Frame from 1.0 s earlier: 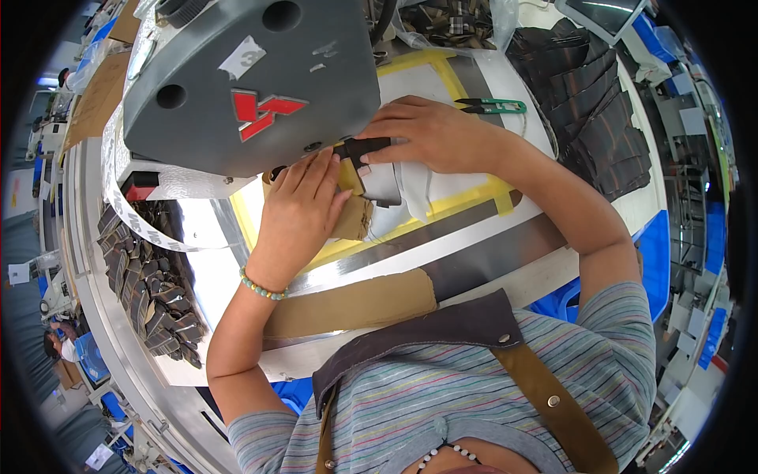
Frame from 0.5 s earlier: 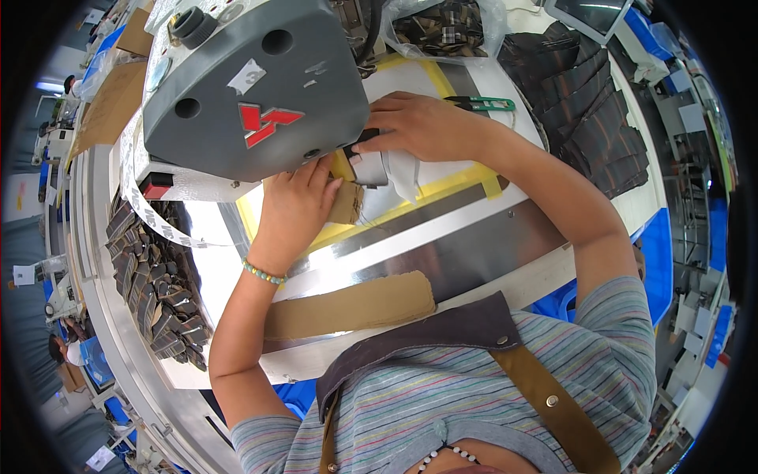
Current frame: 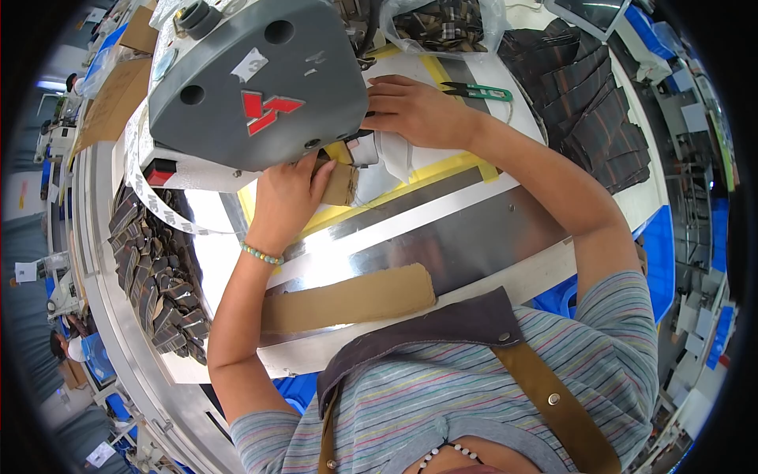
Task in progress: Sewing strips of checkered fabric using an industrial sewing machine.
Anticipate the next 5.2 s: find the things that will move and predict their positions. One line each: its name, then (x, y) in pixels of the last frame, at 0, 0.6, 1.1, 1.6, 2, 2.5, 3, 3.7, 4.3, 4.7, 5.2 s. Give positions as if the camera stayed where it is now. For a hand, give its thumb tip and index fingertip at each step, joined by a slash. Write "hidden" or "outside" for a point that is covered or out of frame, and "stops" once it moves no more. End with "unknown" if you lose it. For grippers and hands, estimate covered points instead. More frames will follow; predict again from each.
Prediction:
dark checkered fabric strip: (349, 135) (343, 145) (353, 143) (347, 153) (350, 150) (354, 155) (348, 155) (350, 155) (348, 139) (352, 133) (346, 141)
left hand: (327, 165)/(314, 147) (340, 192)/(332, 161) (343, 159)/(332, 172) (338, 173)/(334, 166) (355, 190)/(355, 156) (349, 180)/(348, 143) (334, 195)/(329, 155) (339, 201)/(333, 158) (324, 171)/(316, 148) (322, 166)/(313, 149) (330, 180)/(327, 144)
right hand: (383, 127)/(361, 123) (393, 164)/(360, 160) (398, 164)/(367, 160) (395, 165)/(367, 166) (396, 164)/(369, 160) (394, 165)/(367, 158) (395, 166)/(368, 158) (392, 167)/(364, 161) (380, 140)/(353, 133) (379, 136)/(363, 129) (385, 163)/(354, 155)

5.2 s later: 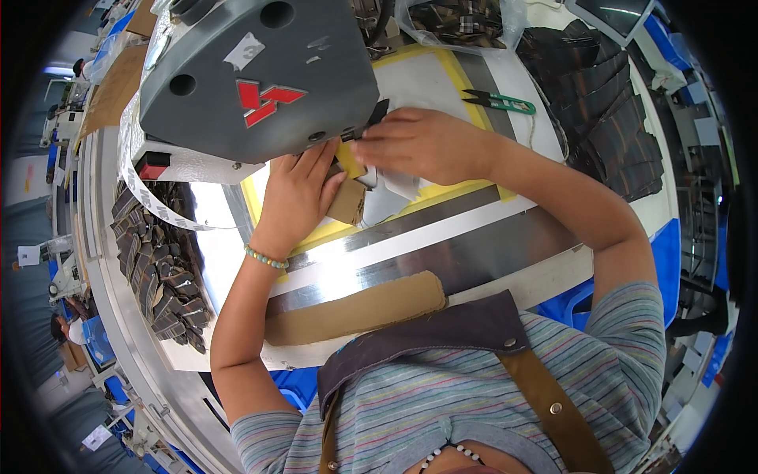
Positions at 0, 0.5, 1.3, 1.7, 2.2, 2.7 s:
left hand: (336, 173)/(334, 136) (336, 176)/(336, 137) (396, 328)/(408, 277) outside (380, 333)/(389, 280) (365, 274)/(357, 230)
right hand: (394, 158)/(362, 149) (400, 142)/(373, 132) (403, 133)/(373, 126) (409, 129)/(374, 124) (407, 128)/(367, 126) (403, 139)/(371, 134)

